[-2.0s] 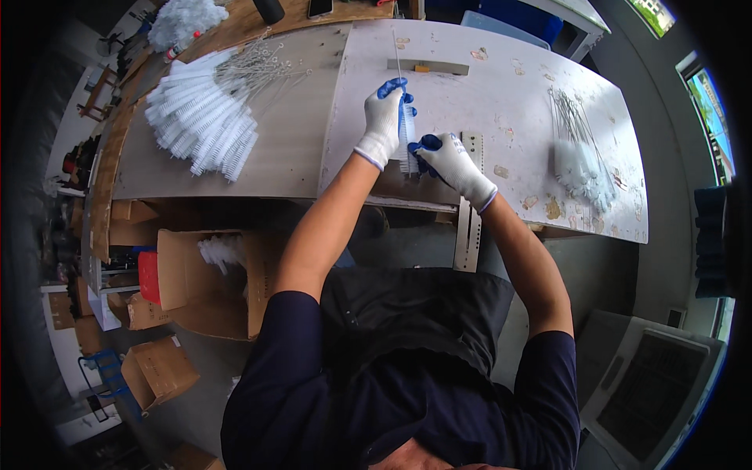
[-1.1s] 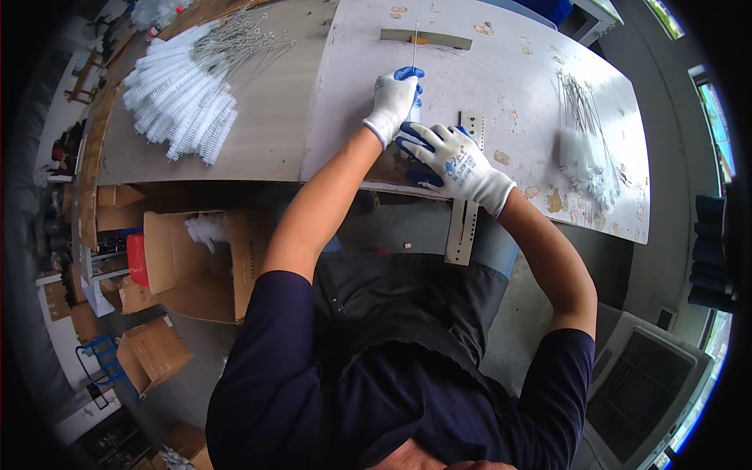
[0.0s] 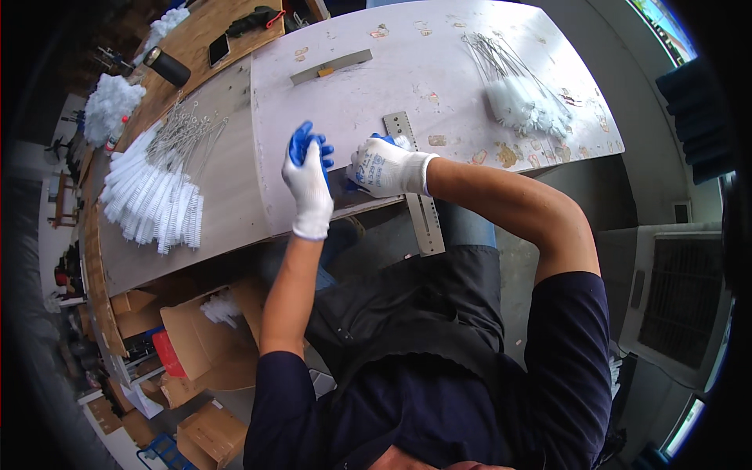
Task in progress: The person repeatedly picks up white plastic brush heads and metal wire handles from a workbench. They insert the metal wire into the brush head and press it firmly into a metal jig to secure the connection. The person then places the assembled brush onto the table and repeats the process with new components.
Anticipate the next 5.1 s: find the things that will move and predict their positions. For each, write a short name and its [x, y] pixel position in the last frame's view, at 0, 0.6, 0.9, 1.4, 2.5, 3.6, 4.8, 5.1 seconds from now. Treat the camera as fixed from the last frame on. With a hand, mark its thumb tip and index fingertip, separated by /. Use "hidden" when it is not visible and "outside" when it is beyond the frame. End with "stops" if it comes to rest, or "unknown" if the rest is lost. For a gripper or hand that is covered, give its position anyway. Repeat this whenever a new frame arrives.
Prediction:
white bristle brush with wire handle: [397, 143] [415, 243] [353, 213] [349, 207] [355, 141] [314, 156] hidden hidden
white bristle brush with wire handle: hidden hidden hidden hidden hidden [177, 201] [307, 147] [320, 132]
left hand: [313, 141]/[312, 125] [380, 208]/[397, 210] [347, 224]/[360, 236] [332, 223]/[339, 233] [347, 114]/[359, 115] [189, 185]/[185, 182] [291, 122]/[299, 110] [307, 105]/[315, 96]
right hand: [362, 184]/[367, 174] [357, 184]/[365, 181] [362, 199]/[374, 185] [382, 185]/[374, 168] [365, 192]/[364, 183] [345, 186]/[351, 171] [392, 158]/[398, 151] [334, 163]/[350, 159]

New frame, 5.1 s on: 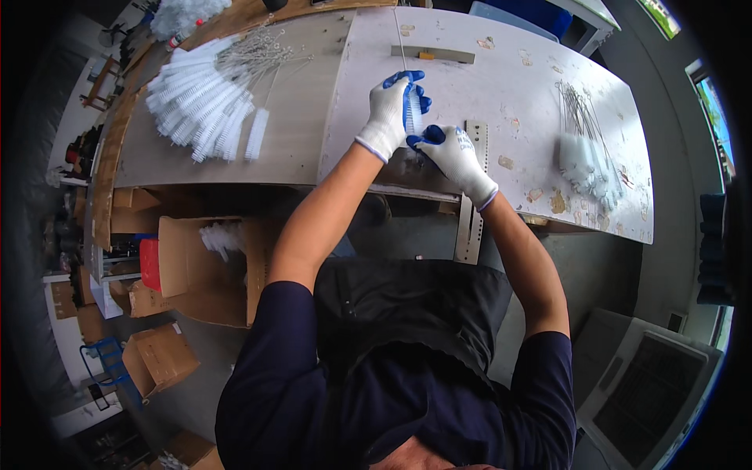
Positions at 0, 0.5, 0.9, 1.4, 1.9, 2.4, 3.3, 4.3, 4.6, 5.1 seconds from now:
white bristle brush with wire handle: [411, 109] [423, 122] [422, 116] [445, 118] [467, 162] [471, 217] [407, 180] [441, 135] [412, 130] [529, 111]
left hand: [410, 79]/[421, 76] [425, 95]/[435, 93] [424, 94]/[434, 93] [449, 105]/[455, 110] [394, 140]/[398, 131] [456, 197]/[468, 195] [392, 204]/[392, 186] [439, 104]/[446, 110] [407, 94]/[416, 94] [380, 101]/[392, 99]
right hand: [413, 143]/[426, 146] [423, 150]/[433, 149] [431, 176]/[423, 151] [428, 164]/[425, 156] [437, 171]/[443, 165] [431, 163]/[444, 165] [450, 177]/[446, 160] [428, 191]/[433, 174] [417, 178]/[430, 166] [521, 153]/[536, 155]

